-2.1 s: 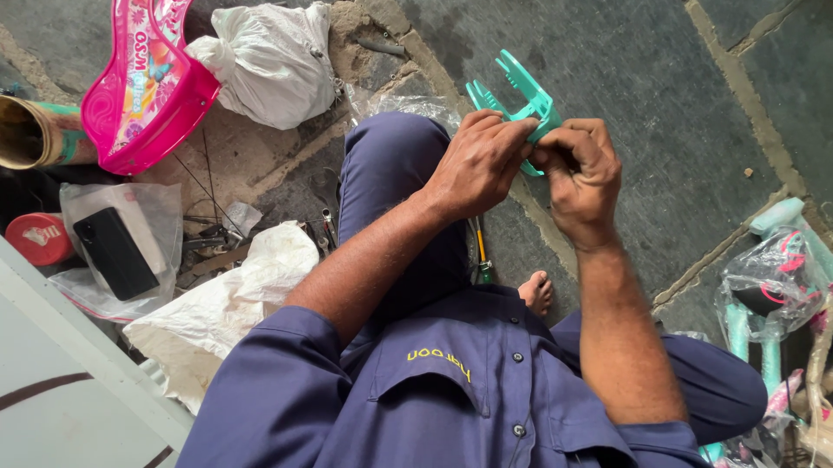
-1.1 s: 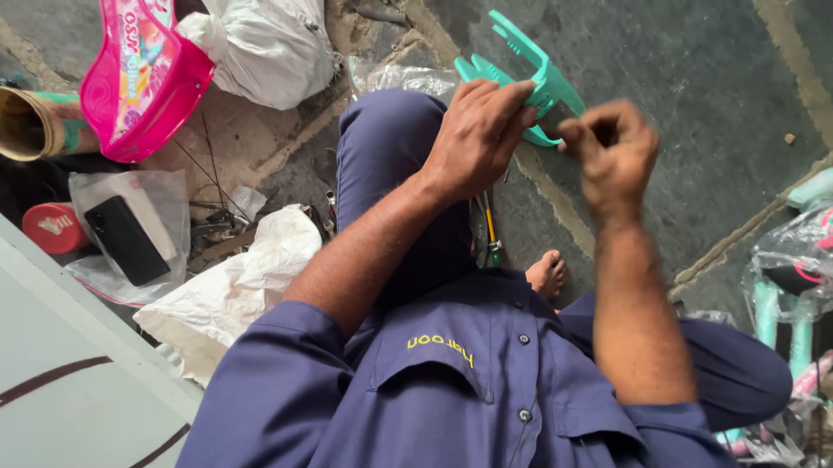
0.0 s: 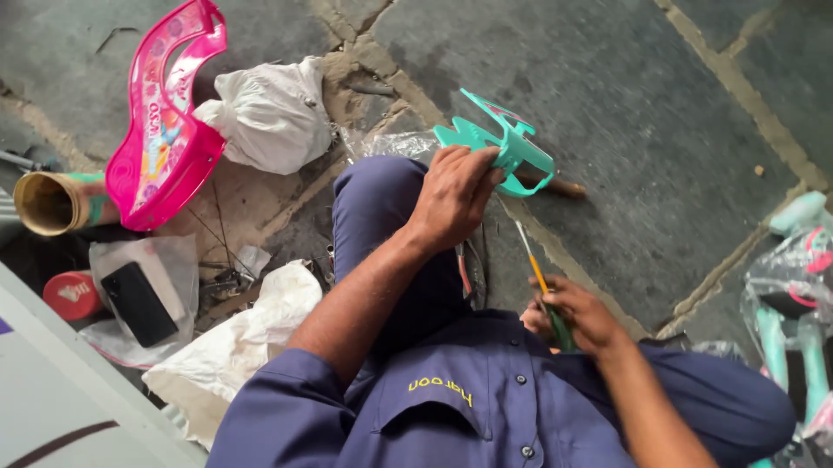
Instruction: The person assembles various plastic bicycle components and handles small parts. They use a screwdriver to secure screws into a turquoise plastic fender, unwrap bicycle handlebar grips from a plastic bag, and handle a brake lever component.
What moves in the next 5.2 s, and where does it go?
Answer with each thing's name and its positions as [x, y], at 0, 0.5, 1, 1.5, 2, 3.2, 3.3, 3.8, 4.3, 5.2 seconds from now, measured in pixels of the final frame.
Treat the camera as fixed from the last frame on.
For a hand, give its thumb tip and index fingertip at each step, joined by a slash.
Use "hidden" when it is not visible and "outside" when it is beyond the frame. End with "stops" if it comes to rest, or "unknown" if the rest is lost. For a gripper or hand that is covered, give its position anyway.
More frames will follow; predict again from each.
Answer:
turquoise plastic chain guard: [501, 143] [548, 152] [552, 159] [554, 158] [556, 158] [561, 161] [562, 160] [561, 158] [562, 160] [547, 150]
yellow and green screwdriver: [541, 282] [647, 285] [658, 301] [653, 295] [640, 302] [643, 309] [645, 306] [644, 309] [656, 301] [634, 306]
left hand: [500, 175]/[500, 154] [558, 200]/[559, 181] [558, 207]/[561, 188] [560, 208]/[562, 191] [561, 213]/[564, 194] [566, 218]/[571, 200] [568, 220]/[573, 202] stops
right hand: [548, 300]/[534, 285] [649, 335]/[658, 286] [663, 335]/[692, 310] [654, 329]/[679, 307] [658, 340]/[654, 317] [653, 346]/[670, 319] [648, 351]/[671, 325] [650, 351]/[645, 319] [664, 354]/[686, 319] [648, 347]/[638, 322]

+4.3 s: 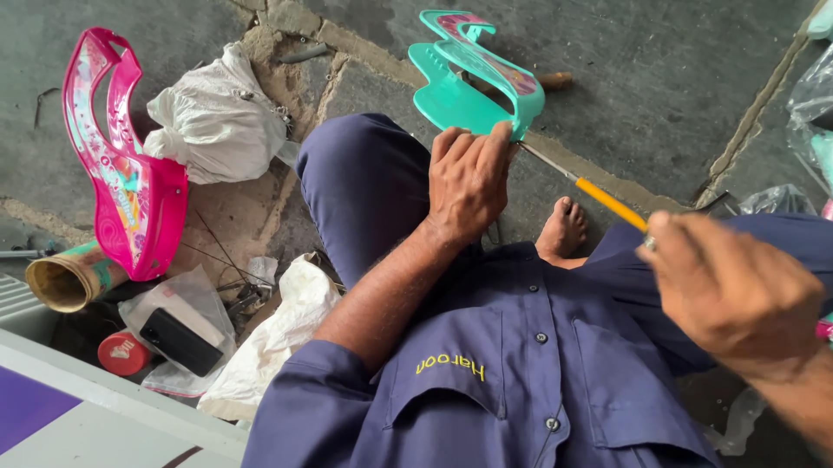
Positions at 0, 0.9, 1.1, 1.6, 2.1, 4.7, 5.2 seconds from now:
turquoise plastic chain guard: [478, 78] [452, 74] [452, 76] [442, 72] [424, 88] hidden [303, 240]
yellow and green screwdriver: [622, 212] [612, 215] [609, 214] [600, 212] [609, 191] [522, 206] [522, 206]
bicycle seat in clear plastic bag: [815, 107] [815, 107] [815, 107] [815, 107] [815, 107] outside outside
left hand: [512, 147]/[510, 124] [512, 150]/[511, 128] [511, 152]/[510, 128] [507, 150]/[508, 128] [443, 110]/[429, 91] [417, 103]/[418, 62] [692, 133]/[766, 103]
right hand: [653, 261]/[667, 217] [639, 254]/[628, 224] [632, 260]/[646, 223] [637, 238]/[630, 218] [623, 228]/[633, 197] outside outside

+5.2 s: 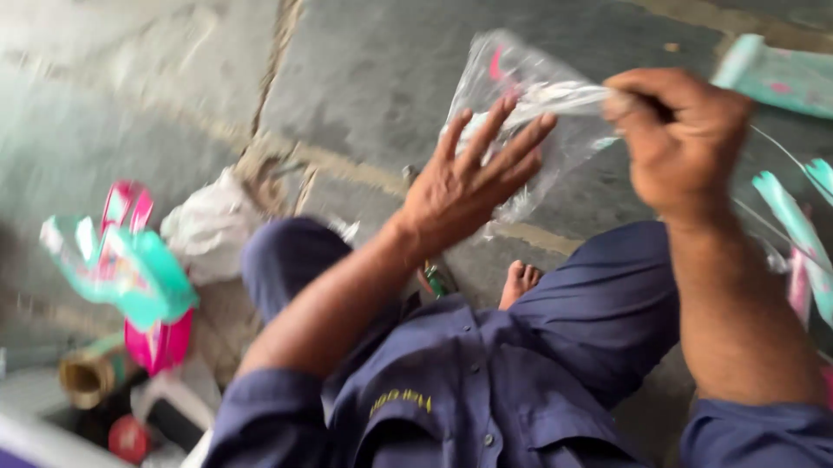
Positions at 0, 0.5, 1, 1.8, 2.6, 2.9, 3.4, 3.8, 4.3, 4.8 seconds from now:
bicycle seat in clear plastic bag: [523, 124] [473, 213] [484, 213] [512, 258] [460, 260] [473, 248] [461, 240] [420, 281] [394, 292] [384, 303]
left hand: [509, 185]/[541, 156] [462, 132]/[460, 122] [387, 161]/[403, 147] [435, 273]/[419, 258] [491, 297]/[519, 296] [505, 287]/[528, 291] [524, 317]/[526, 296] [455, 300]/[431, 289] [416, 305]/[407, 293] [424, 291]/[395, 296]
right hand: [618, 89]/[617, 84] [504, 273]/[518, 218] [578, 251]/[594, 244] [618, 216]/[636, 219] [540, 275]/[532, 267] [530, 250]/[529, 246] [520, 255]/[522, 250] [447, 227]/[444, 218] [416, 249]/[416, 235] [436, 283]/[430, 254]

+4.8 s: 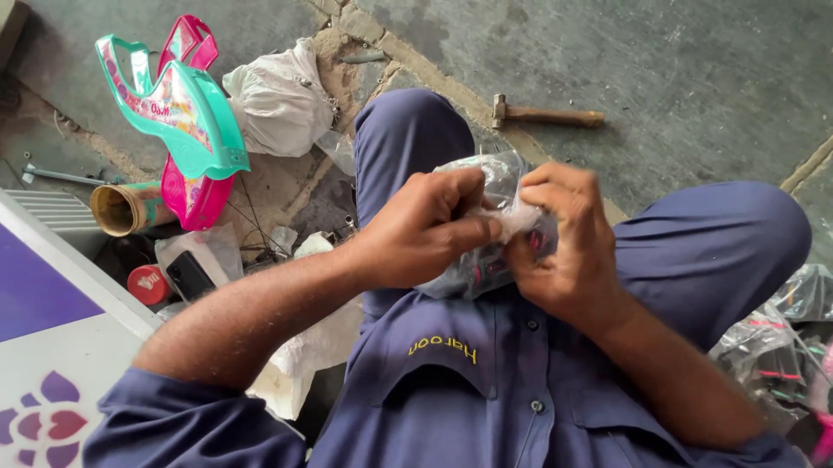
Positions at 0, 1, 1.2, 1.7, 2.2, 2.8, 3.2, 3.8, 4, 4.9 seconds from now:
bicycle seat in clear plastic bag: [484, 227] [472, 222] [472, 218] [496, 230] [497, 230] [481, 193] [453, 194] [440, 196] [443, 196] [463, 202]
left hand: [497, 230]/[463, 226] [477, 210]/[451, 203] [465, 197]/[435, 195] [486, 219]/[469, 240] [507, 219]/[472, 223] [497, 212]/[488, 197] [487, 252]/[448, 188] [499, 235]/[488, 196] [491, 230]/[475, 214] [518, 241]/[505, 213]
right hand: [511, 226]/[531, 190] [507, 243]/[520, 236] [519, 244]/[534, 239] [577, 270]/[569, 281] [582, 262]/[583, 277] [499, 254]/[502, 240] [495, 197]/[482, 206] [511, 194]/[507, 169] [508, 201]/[497, 188] [516, 240]/[513, 230]

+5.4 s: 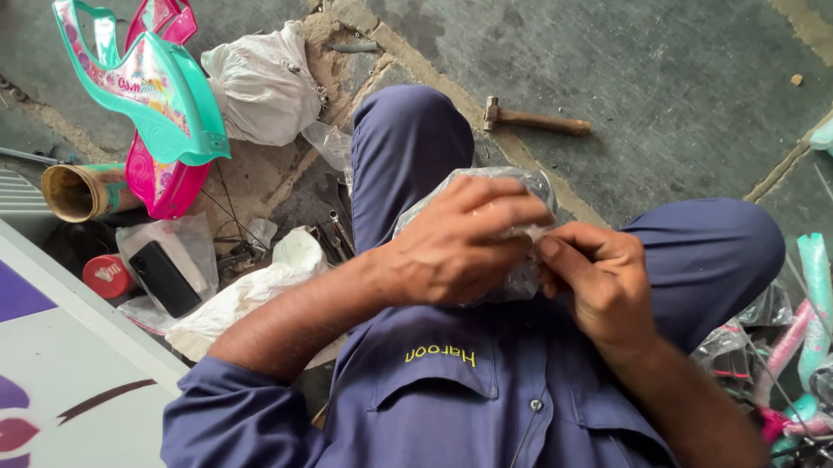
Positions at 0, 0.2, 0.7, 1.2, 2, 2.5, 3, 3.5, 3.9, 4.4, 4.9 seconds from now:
bicycle seat in clear plastic bag: [482, 227] [479, 225] [485, 221] [489, 209] [497, 214] [492, 238] [492, 218] [501, 139] [487, 129] [442, 128] [493, 102]
small clear bag of parts: hidden hidden hidden hidden hidden hidden hidden hidden hidden [728, 401] [644, 366]
left hand: [510, 270]/[532, 243] [513, 264]/[529, 241] [512, 258]/[533, 226] [514, 269]/[525, 241] [485, 239]/[489, 222] [419, 199]/[415, 175] [476, 284]/[468, 152] [493, 194]/[544, 185] [425, 152]/[436, 118] [375, 163]/[378, 107] [378, 200]/[381, 161]
right hand: [546, 243]/[536, 256] [541, 246]/[546, 234] [550, 254]/[538, 248] [550, 253]/[530, 243] [530, 237]/[517, 212] [555, 254]/[555, 242] [516, 267]/[518, 257] [664, 261]/[680, 256] [635, 328]/[667, 311] [623, 337]/[654, 329] [595, 329]/[623, 325]

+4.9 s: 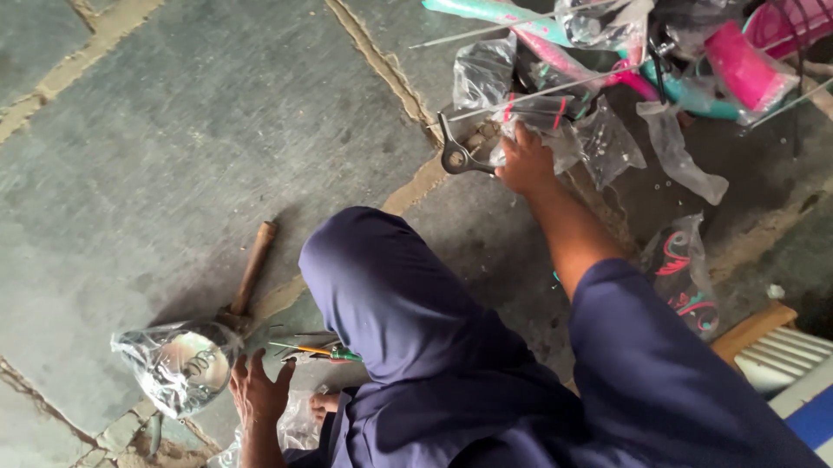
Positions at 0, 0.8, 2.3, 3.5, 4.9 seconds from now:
wrapped black grips with turquoise ends: hidden [529, 73] [540, 82] [246, 322] [303, 322]
wrapped black grips with pink ends: [536, 112] [536, 112] [524, 107] [500, 147] hidden
small clear bag of parts: [544, 148] [545, 253] [545, 253] [545, 253] hidden
left hand: [292, 365]/[258, 351] [285, 352]/[260, 337] [288, 346]/[270, 332] [263, 312]/[233, 282] [279, 286]/[297, 290]
right hand: [498, 170]/[504, 139] [491, 166]/[506, 148] [522, 142]/[550, 116] [510, 92]/[518, 75] [310, 320]/[308, 312]

